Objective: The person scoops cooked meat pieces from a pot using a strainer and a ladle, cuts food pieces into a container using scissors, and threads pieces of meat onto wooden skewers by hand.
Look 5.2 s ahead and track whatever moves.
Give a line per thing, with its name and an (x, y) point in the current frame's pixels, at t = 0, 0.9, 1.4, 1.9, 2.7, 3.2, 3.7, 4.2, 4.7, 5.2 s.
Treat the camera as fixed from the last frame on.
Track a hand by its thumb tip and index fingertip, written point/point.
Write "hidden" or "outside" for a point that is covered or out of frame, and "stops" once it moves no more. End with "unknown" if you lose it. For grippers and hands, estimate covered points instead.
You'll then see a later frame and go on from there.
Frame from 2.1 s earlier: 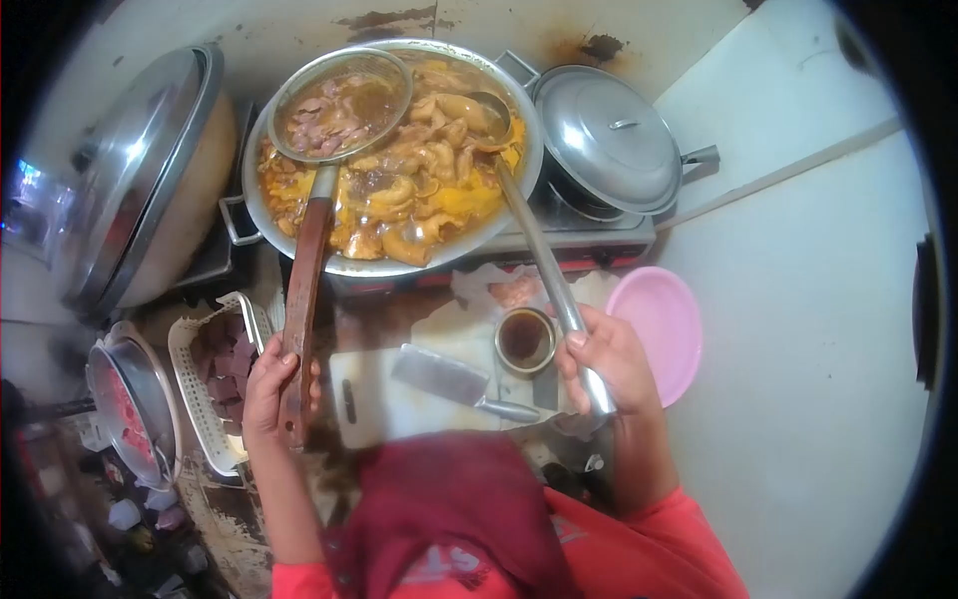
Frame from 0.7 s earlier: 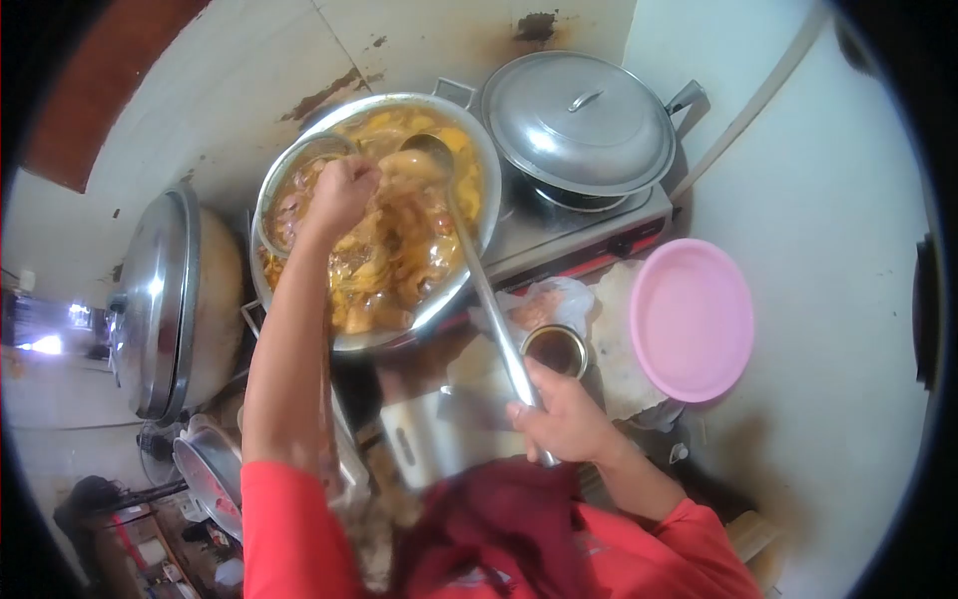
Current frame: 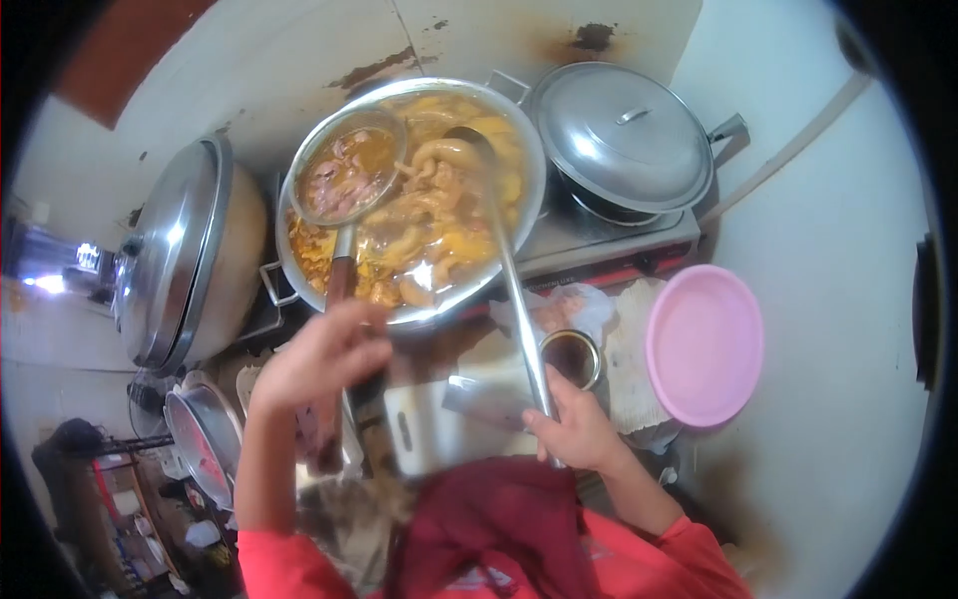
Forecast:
wire strainer with wooden handle: (346, 240) (346, 240) (346, 240) (346, 242) (356, 240) (354, 241) (333, 246) (313, 233) (286, 186) (314, 189)
long steel ladle: (512, 277) (523, 254) (536, 256) (518, 260) (518, 260) (518, 260) (518, 260) (523, 255) (523, 256) (506, 284)
left hand: (388, 350)/(386, 319) (367, 371)/(357, 343) (515, 393)/(532, 403) (359, 421)/(389, 422) (373, 446)/(383, 441) (380, 452)/(391, 448) (312, 411)/(352, 402) (272, 394)/(303, 361) (201, 391)/(247, 352) (237, 374)/(280, 336)
right hand: (532, 418)/(531, 369) (536, 406)/(530, 369) (522, 412)/(527, 367) (456, 225)/(467, 212) (415, 150)/(423, 145) (435, 136)/(447, 134) (443, 213)/(458, 190) (507, 345)/(510, 340) (525, 390)/(521, 366) (543, 451)/(554, 393)

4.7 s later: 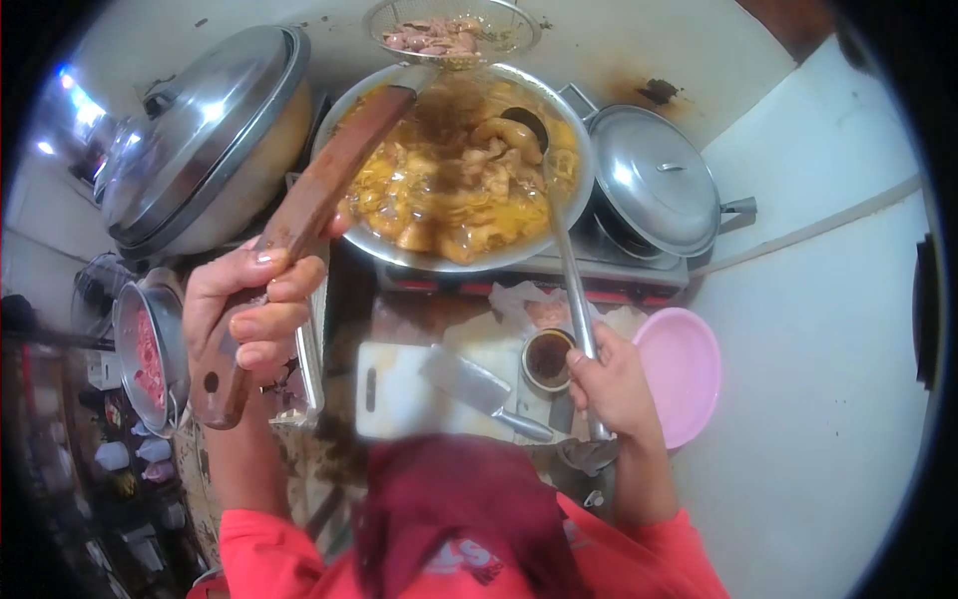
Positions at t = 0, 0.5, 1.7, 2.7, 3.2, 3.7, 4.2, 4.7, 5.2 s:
wire strainer with wooden handle: (401, 93) (416, 110) (382, 180) stops
long steel ladle: (564, 247) (537, 267) (587, 198) (574, 249) (573, 254) (567, 252) (565, 248) (563, 245) (553, 240)
left hand: (266, 249)/(345, 224) (303, 250)/(364, 228) (322, 336)/(352, 309) (346, 327)/(341, 300) (445, 224)/(447, 209) (456, 225)/(447, 217) (422, 170)/(419, 169) (418, 168)/(418, 162) (356, 238)/(349, 220)
right hand: (573, 354)/(567, 334) (565, 418)/(582, 367) (606, 287)/(617, 255) (615, 301)/(594, 302) (618, 318)/(599, 311) (616, 323)/(599, 316) (608, 326)/(592, 318) (602, 331)/(585, 317) (574, 349)/(565, 323)

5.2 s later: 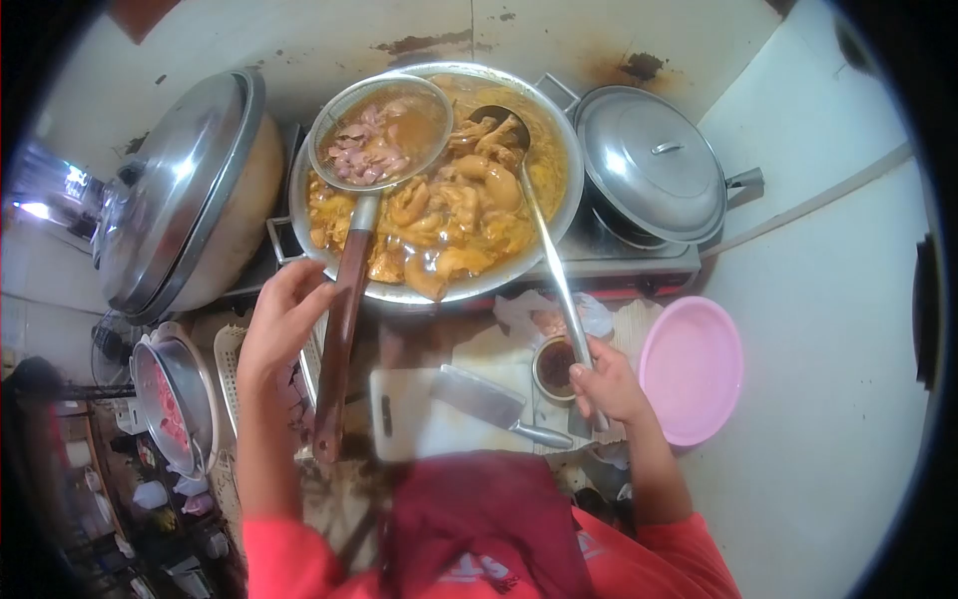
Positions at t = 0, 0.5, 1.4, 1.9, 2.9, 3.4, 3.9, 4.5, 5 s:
wire strainer with wooden handle: (365, 211) (361, 216) (348, 223) (350, 220) (359, 216) (355, 235) (359, 248) (364, 246) (375, 238)
long steel ladle: (548, 247) (567, 222) (512, 286) (526, 290) (553, 190) (530, 140) (548, 168) (577, 218) (594, 222)
left hand: (330, 290)/(324, 270) (334, 386)/(337, 367) (335, 389)/(342, 372) (323, 384)/(334, 359) (337, 399)/(345, 362) (334, 462)/(338, 413) (322, 457)/(332, 412) (322, 444)/(333, 401) (352, 462)/(355, 417)
right hand: (575, 371)/(565, 342) (589, 366)/(604, 325) (553, 388)/(539, 377) (581, 419)/(564, 397) (591, 331)/(602, 289) (575, 214)/(579, 210) (606, 222)/(592, 223) (651, 332)/(629, 317) (636, 376)/(633, 334)

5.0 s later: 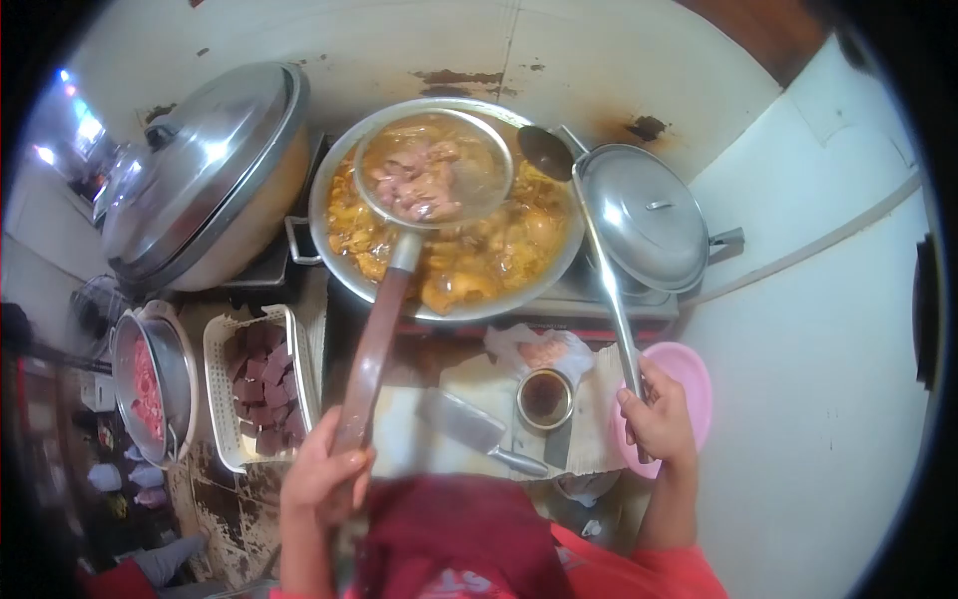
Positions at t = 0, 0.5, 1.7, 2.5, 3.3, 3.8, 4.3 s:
wire strainer with wooden handle: (406, 250) (465, 226) (483, 228) stops
long steel ladle: (600, 262) (548, 220) (442, 284) (462, 289) (446, 330) (439, 330) (435, 329)
left hand: (365, 456)/(364, 415) (436, 415)/(431, 385) (323, 411)/(340, 400) (303, 364)/(313, 347) (324, 251)/(328, 238) (330, 244)/(333, 233) (384, 230)/(375, 210)
right hand: (627, 395)/(624, 360) (571, 359)/(563, 319) (340, 308)/(343, 315) (387, 344)/(365, 341) (376, 448)/(379, 422) (368, 461)/(382, 421) (360, 457)/(368, 429)

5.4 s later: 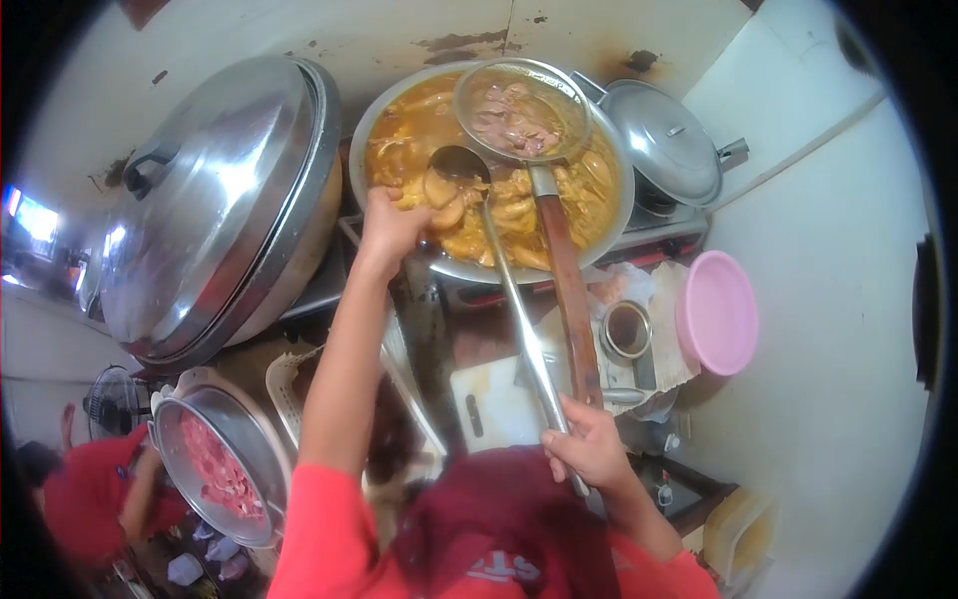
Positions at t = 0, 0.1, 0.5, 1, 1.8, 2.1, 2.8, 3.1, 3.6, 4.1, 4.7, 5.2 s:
long steel ladle: (512, 297) (511, 297) (496, 291) (471, 327) (471, 327) hidden hidden hidden hidden hidden hidden hidden
piece of cooked meat: (445, 216) (444, 224) (455, 231) (601, 283) (760, 275) outside outside outside outside outside outside outside
translucent rectangular plastic lid: hidden hidden hidden hidden hidden outside outside outside (745, 585) (741, 561) (735, 554) (735, 554)
left hand: (429, 214)/(399, 195) (426, 221)/(397, 201) (428, 223)/(397, 191) (584, 284)/(532, 233) (501, 572)/(473, 572) outside (680, 588)/(680, 584) (702, 593)/(700, 592) (754, 540)/(752, 540) (746, 520)/(739, 522) (693, 534)/(691, 529) outside
right hand: (547, 437)/(536, 401) (543, 436)/(534, 397) (531, 412)/(516, 404) (639, 309)/(636, 260) (760, 298)/(750, 280) outside outside outside outside outside outside outside

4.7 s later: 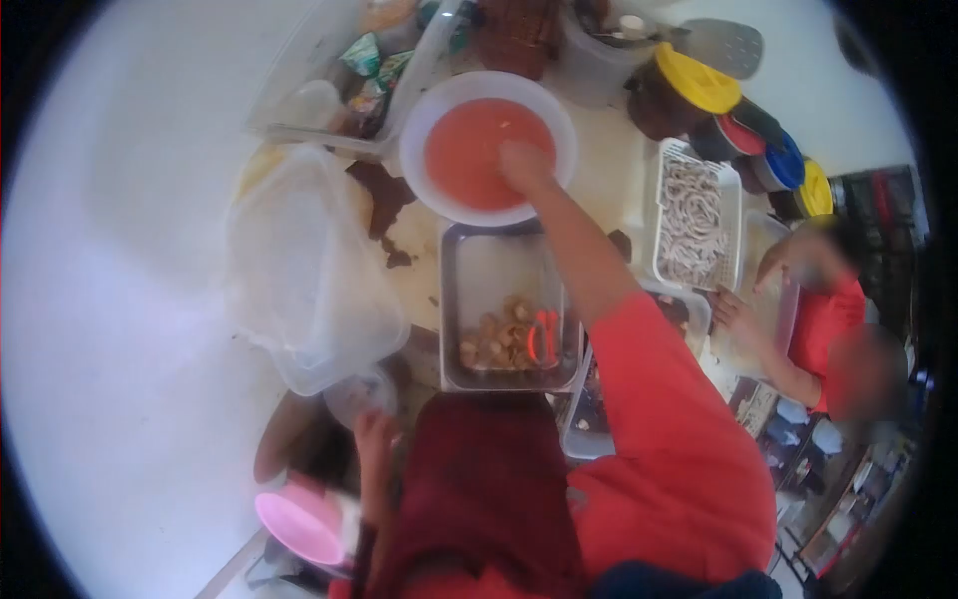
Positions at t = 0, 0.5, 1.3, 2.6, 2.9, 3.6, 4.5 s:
piece of cooked meat: (487, 228) (494, 296) (414, 396) (640, 396) (654, 386) (653, 383) (614, 351)
orange-handled scissors: (543, 332) (543, 332) (525, 343) (640, 458) (628, 454) (632, 438) (630, 438)
left hand: (384, 417)/(383, 411) (479, 345)/(478, 329) (419, 407)/(423, 396) (638, 389)/(642, 387) (650, 386)/(655, 384) (652, 389)/(653, 383) (623, 346)/(627, 344)
right hand: (487, 158)/(503, 157) (510, 297)/(508, 289) (516, 365)/(528, 355) (624, 469)/(625, 459) (620, 460)/(607, 460) (629, 442)/(607, 450) (620, 446)/(615, 437)

